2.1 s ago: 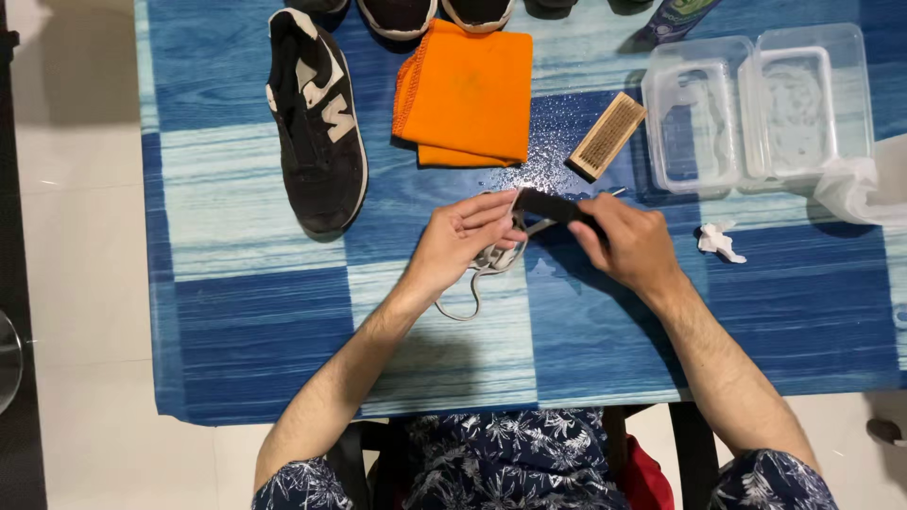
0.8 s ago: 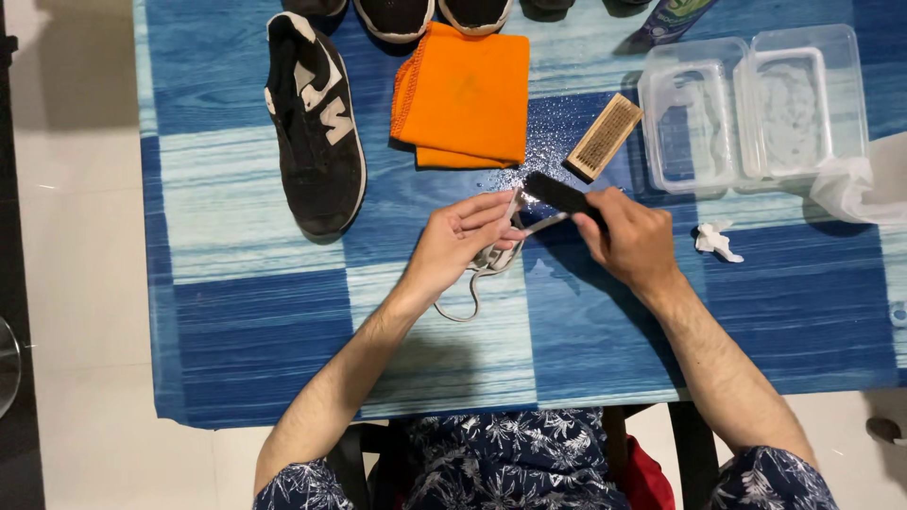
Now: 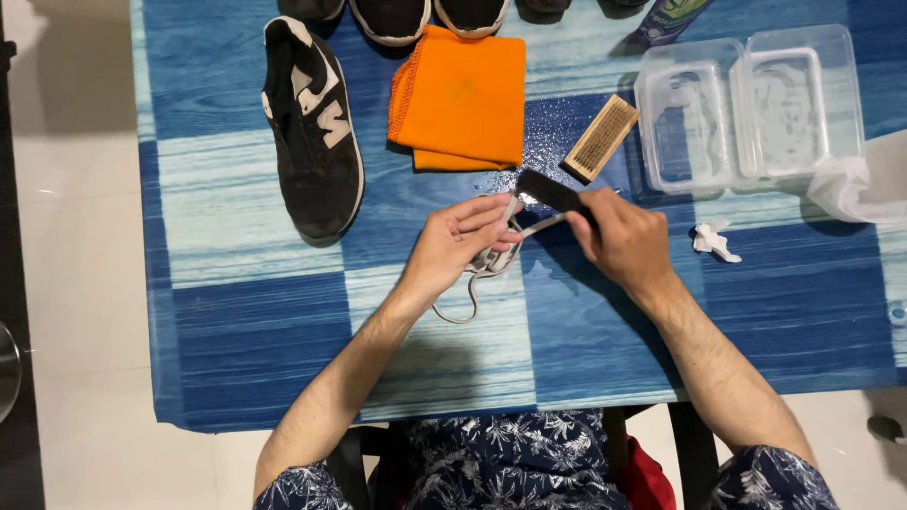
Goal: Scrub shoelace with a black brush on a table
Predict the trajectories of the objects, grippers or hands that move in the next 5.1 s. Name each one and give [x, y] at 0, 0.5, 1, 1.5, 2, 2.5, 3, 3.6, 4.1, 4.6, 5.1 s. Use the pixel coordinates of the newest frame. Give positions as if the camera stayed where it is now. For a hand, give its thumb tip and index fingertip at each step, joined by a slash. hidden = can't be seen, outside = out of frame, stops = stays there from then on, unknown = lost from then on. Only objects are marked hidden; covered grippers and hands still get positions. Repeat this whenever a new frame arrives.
black brush: [565, 198] [560, 212] [567, 208] [580, 196] [583, 203] [559, 218] [576, 205] [563, 203] [557, 212] [552, 226] [556, 215]
left hand: [507, 226]/[510, 193] [507, 226]/[510, 194] [508, 226]/[511, 196] [502, 221]/[509, 193] [505, 228]/[514, 217] [504, 224]/[512, 197] [500, 216]/[508, 190] stops
right hand: [568, 216]/[577, 199] [567, 224]/[573, 209] [573, 221]/[578, 206] [586, 213]/[591, 197] [589, 215]/[595, 205] [567, 231]/[575, 217] [581, 223]/[588, 207] [566, 218]/[576, 203] [560, 225]/[570, 211] [556, 238]/[565, 224] [563, 228]/[572, 214]

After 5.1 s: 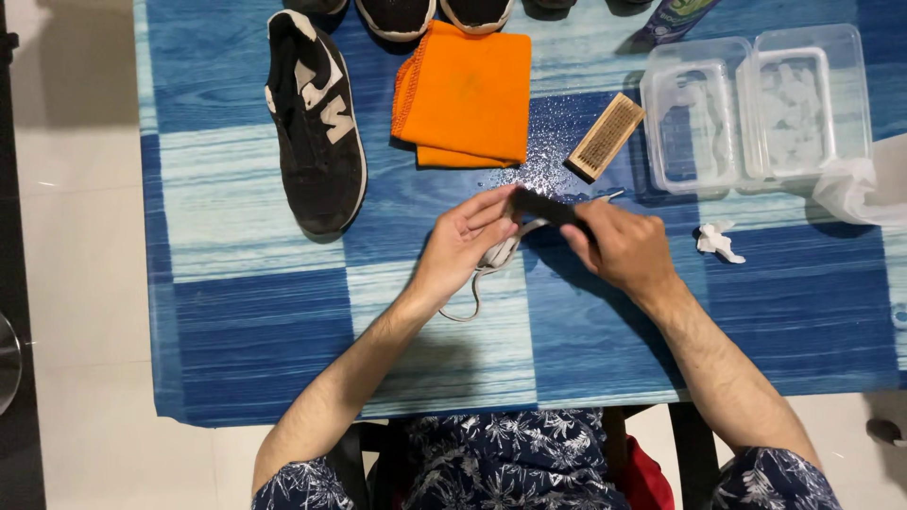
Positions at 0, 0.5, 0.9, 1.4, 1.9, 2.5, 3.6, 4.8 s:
black brush: [560, 214] [566, 205] [562, 215] [570, 200] [561, 206] [560, 205] [560, 209] [586, 195]
right hand: [567, 227]/[576, 213] [569, 219]/[579, 204] [568, 228]/[575, 211] [574, 217]/[586, 199] [569, 221]/[579, 207] [567, 220]/[577, 208] [564, 224]/[577, 208] [588, 214]/[599, 200]

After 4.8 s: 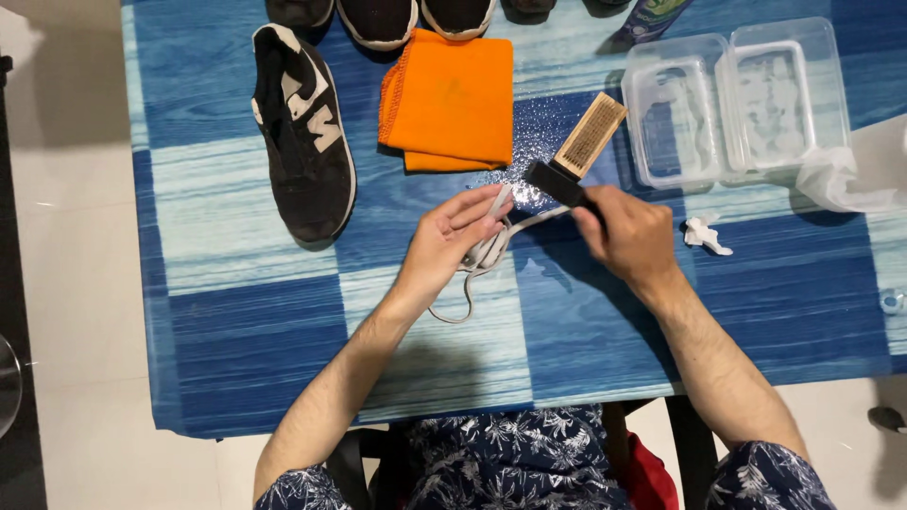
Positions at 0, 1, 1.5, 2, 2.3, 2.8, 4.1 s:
black brush: [571, 193] [644, 202] [876, 167] [828, 132] [822, 134] [824, 135] [831, 132]
white shoelace: [488, 249] [496, 259] [513, 247] [516, 244] [515, 243] [517, 244] [533, 244]
left hand: [495, 219]/[498, 184] [526, 225]/[530, 215] [557, 205]/[560, 202] [560, 206]/[563, 204] [560, 207]/[566, 203] [563, 209]/[567, 207] [567, 223]/[571, 216]
right hand: [574, 211]/[584, 197] [665, 205]/[649, 214] [888, 186]/[888, 179] [830, 142]/[847, 136] [825, 141]/[843, 139] [829, 144]/[847, 137] [831, 141]/[853, 133]

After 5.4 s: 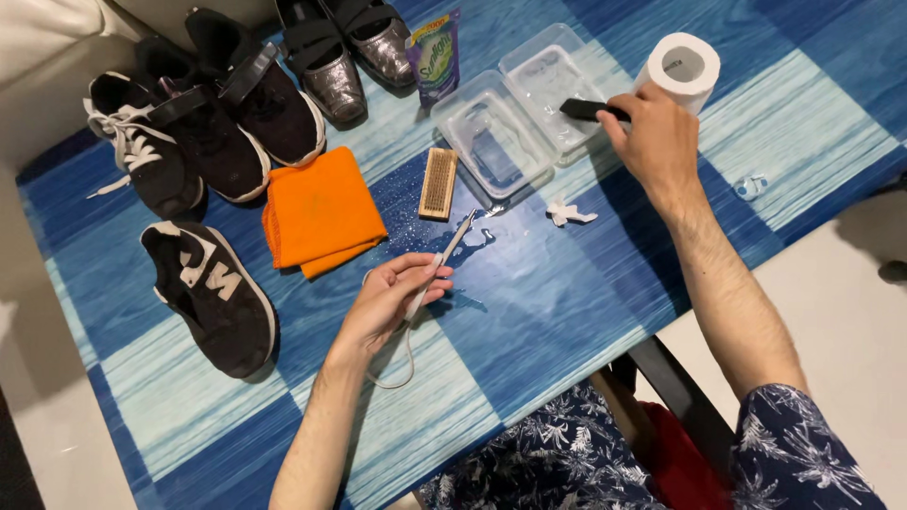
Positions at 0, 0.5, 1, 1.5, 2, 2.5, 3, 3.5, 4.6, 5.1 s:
black brush: [598, 112] [595, 110] [600, 106] [598, 111] [598, 111] [602, 109] [559, 132] [541, 132] [536, 138] [414, 240]
white shoelace: [417, 300] [419, 300] [419, 299] [420, 299] [415, 299] [413, 300] [412, 303] [408, 305] [397, 311] [395, 307]
left hand: [434, 268]/[441, 261] [435, 269]/[442, 260] [436, 269]/[445, 260] [438, 268]/[447, 261] [434, 267]/[441, 259] [434, 265]/[441, 258] [432, 268]/[439, 260] [426, 266]/[436, 258] [408, 261]/[416, 244] [376, 272]/[373, 249]
right hand: [602, 114]/[612, 104] [600, 113]/[611, 104] [601, 112]/[614, 99] [601, 124]/[618, 109] [599, 123]/[614, 108] [603, 122]/[617, 107] [564, 142]/[575, 129] [548, 140]/[555, 128] [549, 144]/[551, 138] [426, 238]/[415, 238]

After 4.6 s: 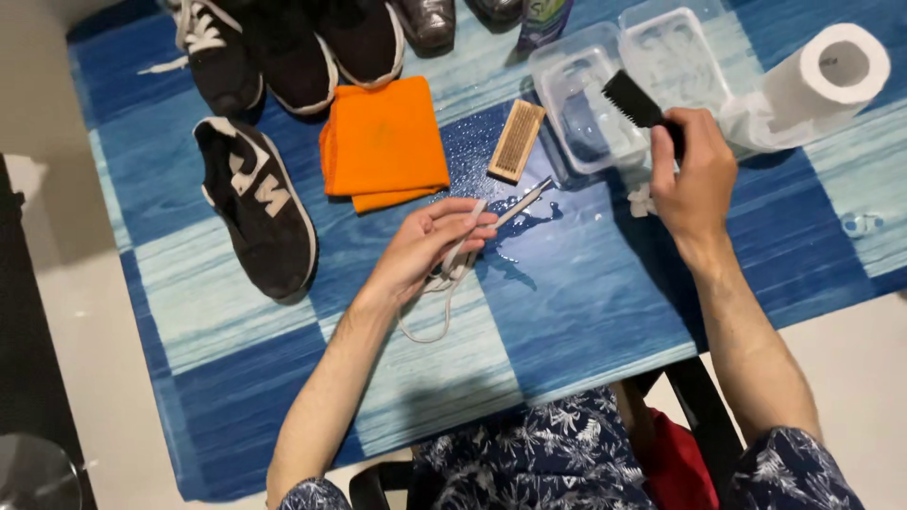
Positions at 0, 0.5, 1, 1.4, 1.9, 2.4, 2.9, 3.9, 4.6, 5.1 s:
black brush: [648, 113] [485, 199] [490, 219] [487, 218] [489, 206] [488, 217] [482, 210] [494, 209] stops
left hand: [474, 220]/[483, 203] [435, 223]/[435, 198] [441, 240]/[437, 209] [445, 241]/[439, 208] [447, 243]/[442, 211] [444, 241]/[440, 210] [444, 241]/[440, 212] [443, 241]/[441, 213] [449, 245]/[445, 211] [451, 245]/[445, 209]
right hand: [661, 124]/[665, 117] [500, 200]/[486, 197] [503, 226]/[494, 210] [502, 224]/[496, 212] [502, 215]/[498, 200] [504, 221]/[497, 207] [496, 218]/[494, 203] [508, 215]/[503, 200] stops

